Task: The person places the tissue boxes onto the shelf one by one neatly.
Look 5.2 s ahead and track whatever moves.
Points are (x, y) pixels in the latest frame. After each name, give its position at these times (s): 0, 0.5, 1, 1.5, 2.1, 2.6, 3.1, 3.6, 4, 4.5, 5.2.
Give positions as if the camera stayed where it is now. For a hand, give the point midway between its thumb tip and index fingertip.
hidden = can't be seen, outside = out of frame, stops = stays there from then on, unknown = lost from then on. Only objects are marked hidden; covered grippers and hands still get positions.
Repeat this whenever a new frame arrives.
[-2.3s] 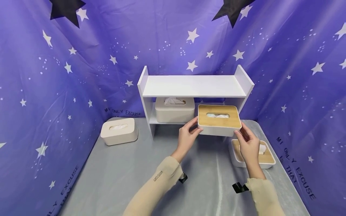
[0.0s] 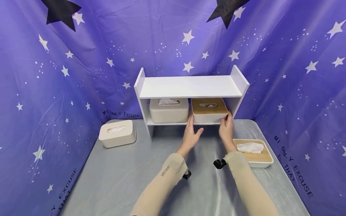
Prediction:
left hand: (200, 122) (201, 122) (201, 125) (200, 126) (198, 127) (195, 129) (191, 132) (185, 135) (180, 137) (172, 138) (156, 139)
right hand: (230, 115) (228, 117) (226, 121) (224, 123) (217, 126) (211, 129) (206, 131) (199, 135) (193, 138) (187, 140) (178, 143)

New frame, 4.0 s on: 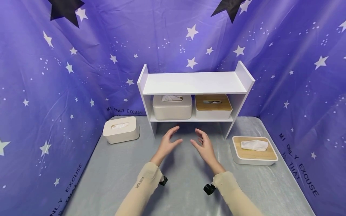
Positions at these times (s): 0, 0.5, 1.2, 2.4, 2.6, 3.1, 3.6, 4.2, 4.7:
left hand: (183, 134) (175, 135) (159, 136) (114, 130) (109, 131) (105, 136) (106, 137) (109, 137) (111, 136)
right hand: (196, 135) (190, 138) (181, 140) (155, 142) (150, 142) (143, 138) (142, 137) (142, 136) unknown

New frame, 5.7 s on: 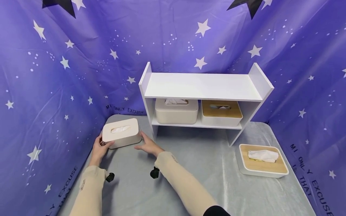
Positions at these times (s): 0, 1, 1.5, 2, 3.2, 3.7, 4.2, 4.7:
cream tissue box: (122, 133) (120, 140) (117, 139) (118, 138) (139, 131) (150, 126) (163, 116) (175, 101)
left hand: (108, 139) (105, 147) (99, 148) (98, 148) (116, 140) (127, 133) (136, 122) (148, 103)
right hand: (139, 139) (141, 144) (140, 141) (143, 141) (170, 136) (183, 131) (198, 123) (211, 107)

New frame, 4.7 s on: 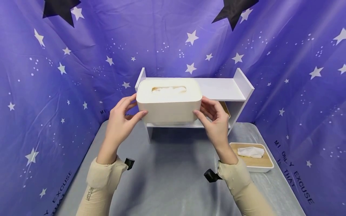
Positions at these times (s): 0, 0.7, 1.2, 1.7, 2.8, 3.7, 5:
cream tissue box: (169, 100) (172, 82) (171, 78) stops
left hand: (144, 102) (150, 82) (150, 77) (149, 76) (151, 75) (149, 76) (157, 88)
right hand: (201, 105) (202, 85) (198, 81) (195, 80) (196, 80) (198, 81) (203, 93)

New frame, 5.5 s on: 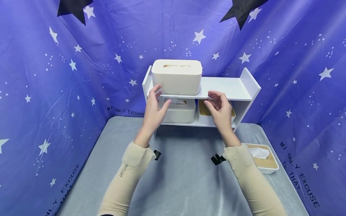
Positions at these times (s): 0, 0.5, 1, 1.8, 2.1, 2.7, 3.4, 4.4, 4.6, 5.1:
left hand: (167, 92) (170, 97) (173, 102) (177, 111) (181, 115) (193, 125) (210, 135) (230, 153) (232, 155) (237, 161)
right hand: (211, 96) (213, 101) (215, 105) (219, 113) (222, 116) (232, 122) (253, 128) (281, 146) (282, 149) (283, 157)

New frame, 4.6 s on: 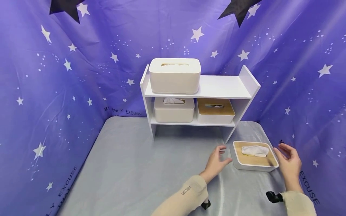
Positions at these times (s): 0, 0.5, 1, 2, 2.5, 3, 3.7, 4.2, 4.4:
white tissue box with wooden lid: (255, 155) (255, 155) (254, 156) (249, 152) (249, 148) (248, 145) (247, 142) (246, 138) (245, 136)
left hand: (232, 154) (236, 159) (241, 163) (234, 158) (231, 152) (227, 149) (221, 146) (218, 142) (216, 140)
right hand: (281, 147) (282, 155) (280, 159) (271, 160) (271, 158) (271, 157) (270, 153) (269, 149) (269, 146)

